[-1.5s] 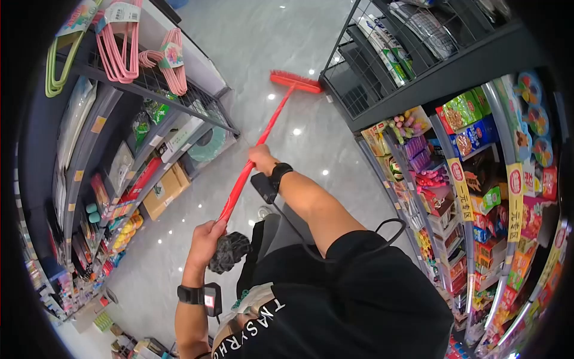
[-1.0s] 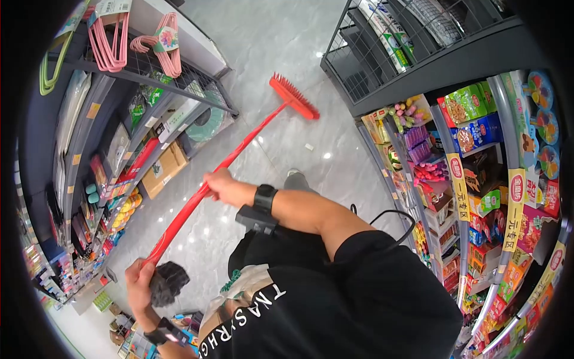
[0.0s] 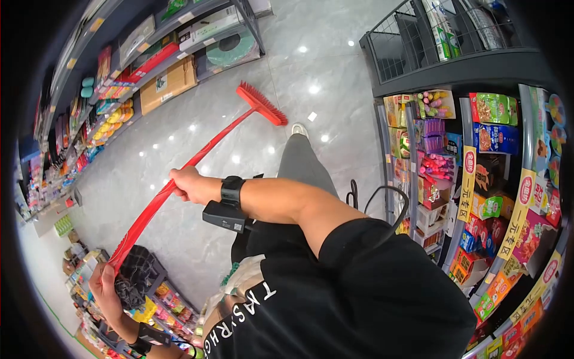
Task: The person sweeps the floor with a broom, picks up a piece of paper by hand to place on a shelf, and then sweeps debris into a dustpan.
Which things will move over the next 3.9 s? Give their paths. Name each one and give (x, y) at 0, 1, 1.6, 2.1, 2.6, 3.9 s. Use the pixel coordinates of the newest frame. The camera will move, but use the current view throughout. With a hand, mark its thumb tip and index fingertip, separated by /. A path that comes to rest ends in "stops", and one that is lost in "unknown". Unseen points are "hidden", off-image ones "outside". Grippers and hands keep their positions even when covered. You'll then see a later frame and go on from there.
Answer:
red broom: (203, 153) (198, 170) (200, 175) (187, 175) (158, 181) (181, 160)
small paper label: (312, 116) (312, 116) (312, 115) (286, 89) (271, 49) (417, 57)
crumpled dark gray cloth: (135, 274) (158, 220) (155, 223) (153, 225) (161, 203) (169, 189)
left hand: (106, 263)/(113, 276) (136, 203)/(134, 209) (133, 202)/(132, 209) (121, 222)/(124, 226) (131, 192)/(136, 192) (136, 169)/(142, 175)
right hand: (172, 173)/(175, 181) (315, 125)/(317, 128) (309, 117)/(311, 119) (284, 84)/(286, 82) (275, 29)/(278, 33) (418, 60)/(416, 50)

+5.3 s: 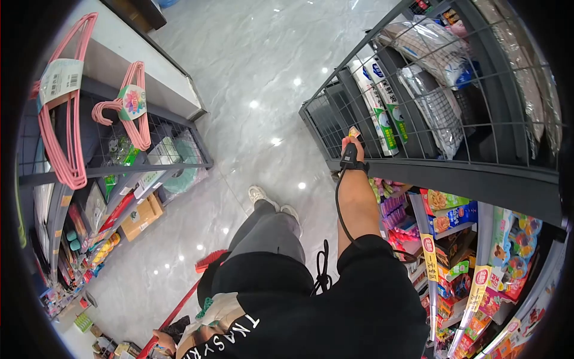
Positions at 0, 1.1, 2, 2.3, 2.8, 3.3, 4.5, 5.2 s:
red broom: (184, 301) (170, 322) (187, 304) (179, 225) (196, 201) (210, 236) (244, 327) (183, 353)
crumpled dark gray cloth: (178, 328) (170, 353) outside (189, 340) (209, 299) (239, 358) outside outside
left hand: (152, 328)/(160, 332) (147, 343)/(148, 345) outside (173, 315)/(174, 312) (190, 268)/(198, 270) (216, 341)/(220, 336) outside outside
right hand: (352, 136)/(350, 136) (222, 232)/(223, 230) (193, 268)/(195, 266) (186, 194)/(188, 196) (203, 194)/(203, 193) (231, 248)/(229, 244) (244, 296)/(242, 297) (185, 336)/(187, 338)

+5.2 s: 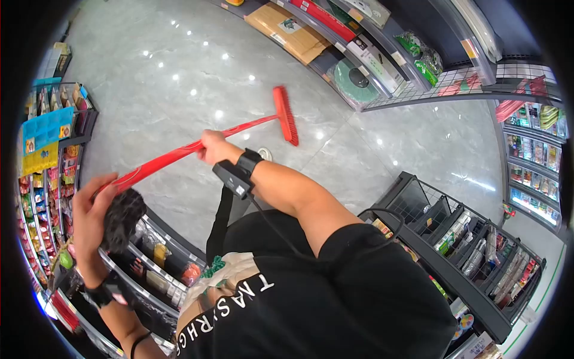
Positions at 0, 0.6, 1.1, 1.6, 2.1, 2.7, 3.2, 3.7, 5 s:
red broom: (199, 146) (258, 100) (171, 69) (131, 59) (194, 83) (108, 90) (227, 211) (174, 186) (80, 105)
crumpled dark gray cloth: (122, 218) (164, 114) (87, 116) (64, 86) (128, 72) (37, 132) (146, 195) (110, 176) (33, 129)
left hand: (110, 188)/(114, 180) (186, 84)/(190, 84) (88, 94)/(92, 95) (66, 66)/(70, 67) (139, 53)/(142, 54) unknown
right hand: (201, 134)/(199, 137) (272, 102)/(270, 105) (164, 96)/(166, 93) (145, 64)/(145, 65) (202, 99)/(206, 98) (127, 74)/(122, 78) (245, 198)/(246, 198) (194, 184)/(196, 185) (82, 100)/(81, 103)

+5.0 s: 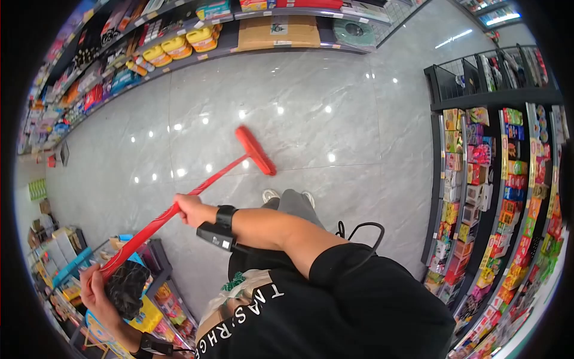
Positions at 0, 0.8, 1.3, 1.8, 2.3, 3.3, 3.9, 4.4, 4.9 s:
red broom: (192, 194) (339, 45) (240, 69) (199, 111) (276, 84) (233, 83) (228, 101) (220, 118) (187, 131)
crumpled dark gray cloth: (127, 287) (307, 42) (194, 130) (140, 210) (212, 136) (206, 129) (198, 181) (193, 219) hidden
left hand: (94, 271)/(97, 267) (315, 25)/(309, 30) (174, 109)/(176, 118) (126, 187)/(131, 190) (216, 116)/(216, 117) (200, 118)/(201, 120) (186, 173)/(188, 174) (174, 219)/(180, 223) (234, 194)/(241, 198)
right hand: (175, 199)/(179, 203) (332, 54)/(332, 55) (221, 89)/(227, 97) (189, 133)/(191, 141) (271, 95)/(270, 99) (229, 88)/(232, 90) (218, 109)/(220, 113) (196, 148)/(200, 150) (197, 153)/(199, 154)

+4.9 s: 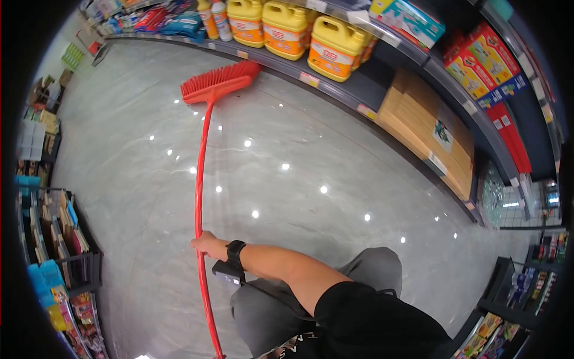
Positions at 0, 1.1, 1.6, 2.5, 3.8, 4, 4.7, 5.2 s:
red broom: (199, 188) (236, 179) (268, 170) (246, 201) (252, 260) (299, 280) hidden hidden
left hand: (218, 358)/outside (210, 336)/(208, 337) (229, 286)/(224, 289) (196, 352)/(194, 356) unknown
right hand: (192, 243)/(196, 246) (217, 253)/(213, 249) (252, 191)/(252, 192) (223, 234)/(229, 240) (226, 298)/(239, 300) (260, 283)/(267, 292) (121, 358)/outside (403, 339)/(428, 325)

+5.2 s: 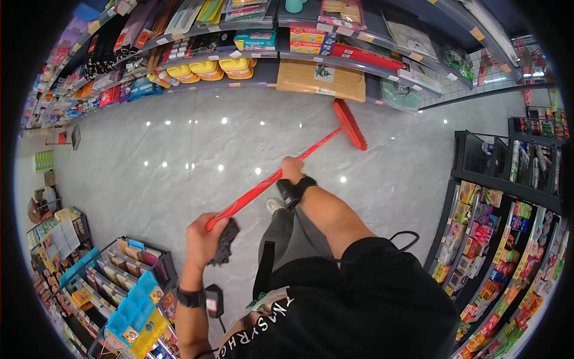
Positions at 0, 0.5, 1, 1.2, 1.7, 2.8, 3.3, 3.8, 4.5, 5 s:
red broom: (279, 174) (214, 190) (255, 202) (181, 208) (107, 232) (134, 264) (194, 281) (105, 242) (106, 197) (136, 138)
crumpled dark gray cloth: (224, 241) (151, 314) (192, 259) (128, 260) (79, 286) (110, 324) (146, 300) (74, 265) (75, 232) (87, 185)
left hand: (224, 221)/(218, 216) (136, 303)/(130, 297) (204, 235)/(199, 228) (128, 239)/(127, 235) (70, 279)/(68, 272) (97, 322)/(93, 317) (152, 294)/(151, 286) (71, 254)/(71, 251) (72, 217)/(74, 215) (86, 170)/(87, 170)
right hand: (278, 175)/(285, 169) (198, 196)/(199, 199) (268, 198)/(275, 192) (195, 204)/(197, 199) (111, 215)/(112, 218) (126, 251)/(126, 251) (218, 266)/(218, 267) (115, 235)/(117, 235) (122, 181)/(123, 184) (146, 147)/(146, 147)

